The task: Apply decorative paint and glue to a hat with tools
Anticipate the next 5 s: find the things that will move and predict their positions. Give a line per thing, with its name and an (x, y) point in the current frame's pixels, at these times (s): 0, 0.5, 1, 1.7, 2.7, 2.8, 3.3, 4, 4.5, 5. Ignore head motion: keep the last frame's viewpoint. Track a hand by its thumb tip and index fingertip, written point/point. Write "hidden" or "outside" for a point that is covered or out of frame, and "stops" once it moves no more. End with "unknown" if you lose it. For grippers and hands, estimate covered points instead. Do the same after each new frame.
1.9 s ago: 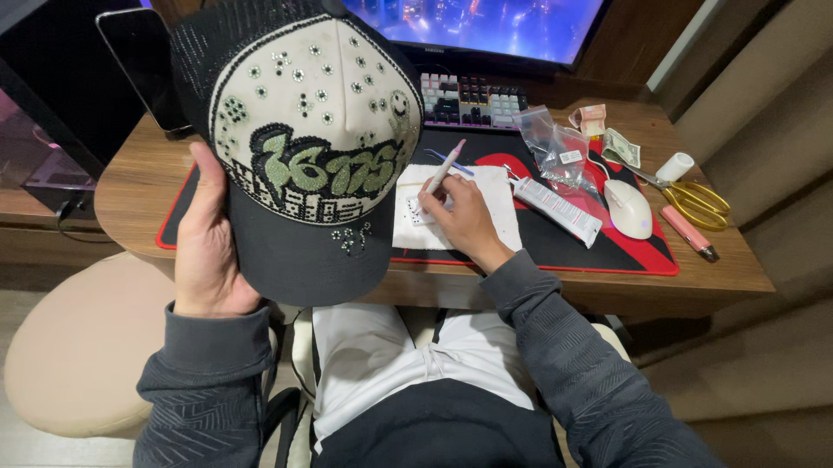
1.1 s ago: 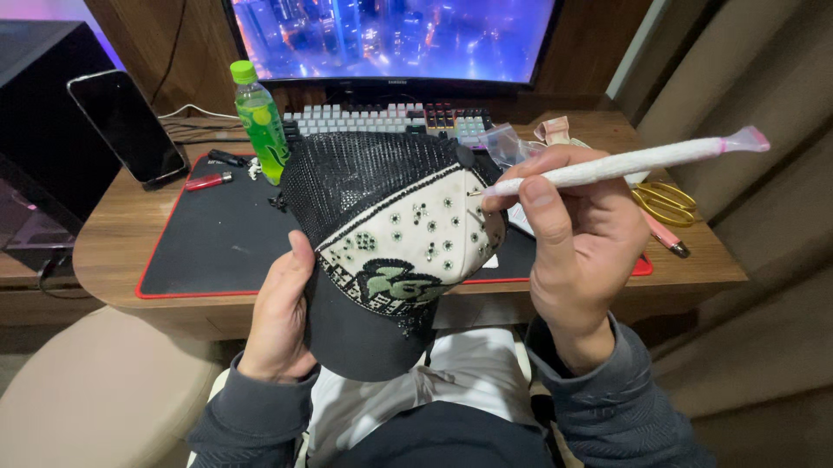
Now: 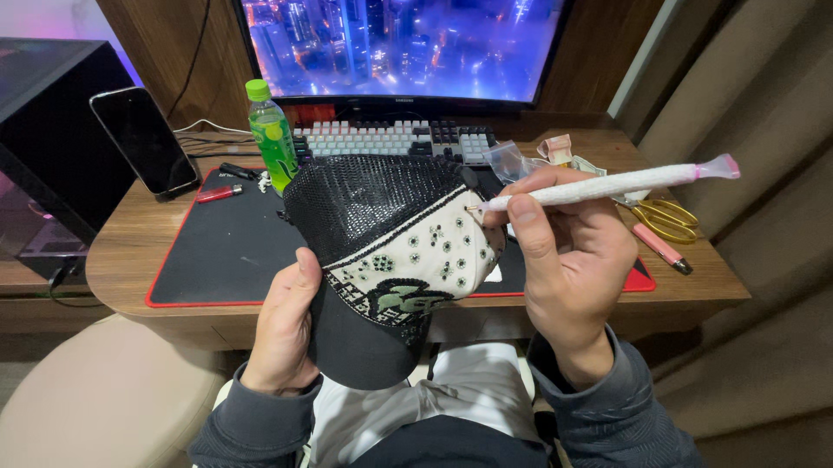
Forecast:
black and white decorated cap: (387, 261) (386, 263) (309, 218) (256, 200) (289, 208) (305, 213) (380, 256) (378, 261) (380, 261) (299, 211)
white picker pen with pink end: (605, 186) (603, 186) (573, 159) (432, 204) (453, 190) (482, 165) (608, 226) (605, 232) (603, 229) (523, 159)
left hand: (308, 253)/(367, 250) (308, 253)/(367, 250) (215, 220)/(276, 192) (163, 215)/(204, 177) (191, 211)/(250, 186) (214, 217)/(275, 197) (292, 244)/(344, 232) (292, 250)/(349, 238) (293, 250)/(349, 237) (200, 209)/(265, 191)
right hand: (520, 196)/(517, 193) (517, 196)/(517, 195) (513, 165)/(506, 168) (411, 226)/(413, 232) (428, 206)/(425, 206) (451, 179)/(446, 182) (517, 214)/(514, 202) (511, 216)/(509, 208) (510, 214)/(507, 208) (472, 174)/(468, 172)

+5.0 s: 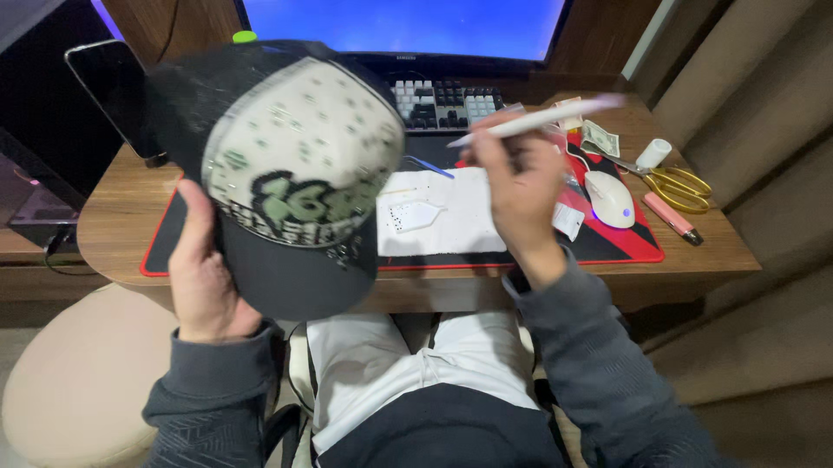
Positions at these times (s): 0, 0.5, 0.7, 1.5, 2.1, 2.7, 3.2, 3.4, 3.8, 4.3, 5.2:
black and white decorated cap: (293, 175) (289, 171) (291, 173) (308, 184) (369, 215) (378, 225) (378, 226) (377, 226) (378, 224) (283, 167) (284, 172)
white picker pen with pink end: (536, 120) (439, 167) (438, 168) (461, 153) (595, 147) (622, 170) (610, 168) (607, 167) (612, 163) (477, 136) (432, 167)
left hand: (183, 173)/(255, 153) (187, 175)/(244, 149) (187, 177)/(248, 150) (216, 178)/(277, 164) (287, 199)/(338, 189) (290, 217)/(348, 205) (290, 214)/(351, 203) (291, 215)/(351, 206) (290, 214)/(349, 204) (193, 177)/(251, 158) (197, 178)/(247, 157)
right hand: (480, 136)/(476, 133) (415, 191)/(417, 193) (415, 191)/(417, 195) (430, 174)/(428, 173) (514, 154)/(505, 147) (526, 171)/(520, 164) (518, 168)/(513, 161) (516, 168)/(509, 161) (520, 165)/(514, 160) (440, 150)/(435, 154) (407, 190)/(407, 190)

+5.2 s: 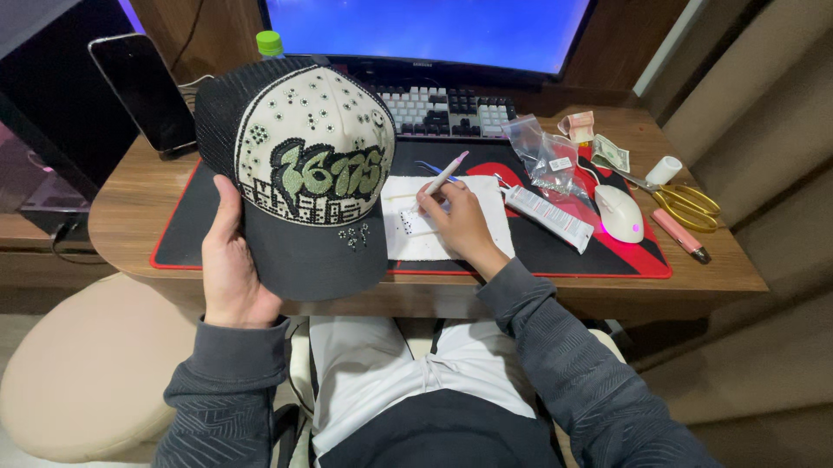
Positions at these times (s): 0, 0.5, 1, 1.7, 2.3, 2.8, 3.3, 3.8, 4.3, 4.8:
black and white decorated cap: (303, 173) (308, 175) (311, 177) (322, 184) (395, 226) (393, 228) (393, 227) (376, 215) (294, 171) (303, 176)
white picker pen with pink end: (445, 174) (469, 167) (461, 166) (474, 160) (630, 150) (618, 152) (612, 151) (621, 132) (462, 171) (455, 175)
left hand: (219, 174)/(268, 156) (222, 172)/(271, 157) (227, 172)/(277, 156) (240, 174)/(294, 163) (311, 208)/(364, 210) (312, 211)/(367, 205) (312, 210)/(368, 205) (293, 202)/(345, 199) (208, 171)/(260, 151) (216, 168)/(266, 150)
right hand: (419, 196)/(419, 196) (445, 180)/(440, 185) (437, 192)/(440, 196) (449, 177)/(445, 179) (552, 156)/(534, 159) (540, 159)/(525, 161) (534, 159)/(520, 161) (563, 134)/(546, 138) (435, 189)/(434, 192) (428, 197)/(429, 198)

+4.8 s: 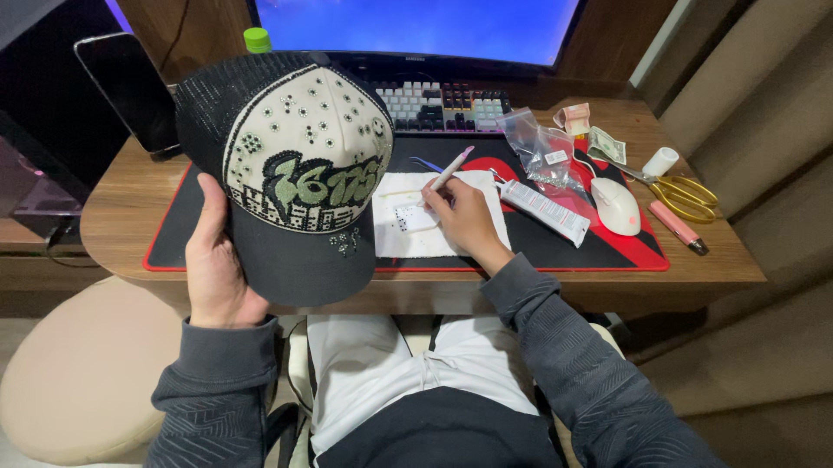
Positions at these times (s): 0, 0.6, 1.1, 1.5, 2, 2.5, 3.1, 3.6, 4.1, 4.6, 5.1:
black and white decorated cap: (293, 175) (320, 188) (370, 216) stops
white picker pen with pink end: (450, 170) (490, 141) (603, 148) (620, 163) (614, 166) (610, 164) (609, 164) (626, 174) (627, 206) (613, 209) (605, 213)
left hand: (203, 169)/(255, 149) (233, 177)/(290, 163) (286, 201)/(336, 183) (288, 207)/(343, 195) (283, 208)/(343, 203) stops
right hand: (423, 194)/(425, 194) (459, 154)/(453, 157) (534, 152)/(522, 151) (530, 166)/(524, 162) (526, 168)/(516, 162) (525, 167)/(518, 161) (527, 166)/(517, 163) (538, 170)/(530, 161) (530, 189)/(520, 174) (520, 191)/(508, 179) (515, 193)/(503, 178)

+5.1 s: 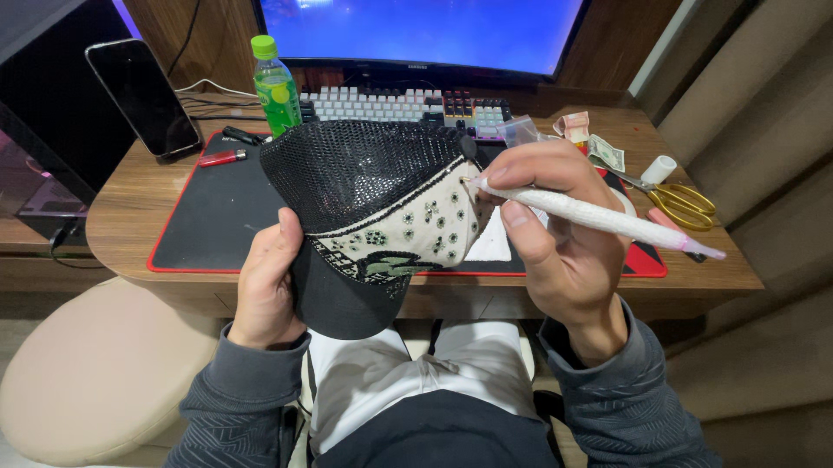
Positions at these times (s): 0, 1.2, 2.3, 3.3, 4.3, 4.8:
black and white decorated cap: (366, 222) (285, 172) (327, 187) (390, 228) stops
white picker pen with pink end: (599, 218) (466, 219) stops
white glue tube: hidden (546, 217) (548, 130) (687, 227) (678, 254) (670, 253)
left hand: (288, 212)/(347, 210) (196, 176)/(251, 150) (242, 188)/(297, 163) (298, 216)/(360, 214) (303, 221)/(361, 220) (302, 223)/(361, 223)
right hand: (511, 198)/(500, 184) (450, 195)/(438, 185) (549, 131)/(580, 61) (581, 212)/(593, 160) (551, 227)/(559, 185) (544, 228)/(551, 183)

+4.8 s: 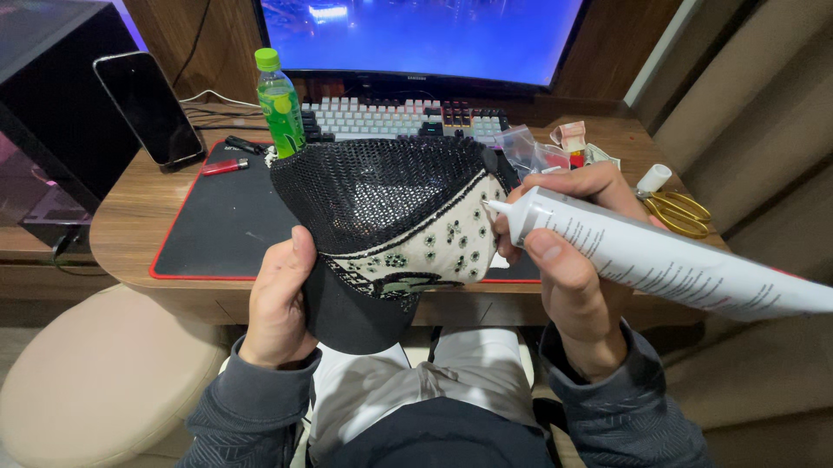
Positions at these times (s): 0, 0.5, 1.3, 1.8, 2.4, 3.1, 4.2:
black and white decorated cap: (384, 239) (383, 239) (286, 180) (263, 172) (260, 173) (281, 180) (406, 248)
white glue tube: (657, 260) (663, 258) (585, 159) (514, 191) (522, 215) (538, 263) (538, 263)
cotton swab: (404, 206) (404, 206) (404, 206) (404, 206) (404, 206) (456, 139) (542, 201)
left hand: (303, 231)/(360, 231) (301, 231)/(359, 231) (203, 175)/(265, 159) (171, 181)/(220, 153) (169, 180)/(221, 152) (193, 181)/(250, 158) (321, 232)/(383, 224)
right hand: (536, 236)/(544, 193) (537, 237)/(540, 197) (539, 158)/(556, 118) (516, 181)/(532, 128) (460, 197)/(453, 186) (461, 148)/(463, 134) (567, 202)/(565, 201)

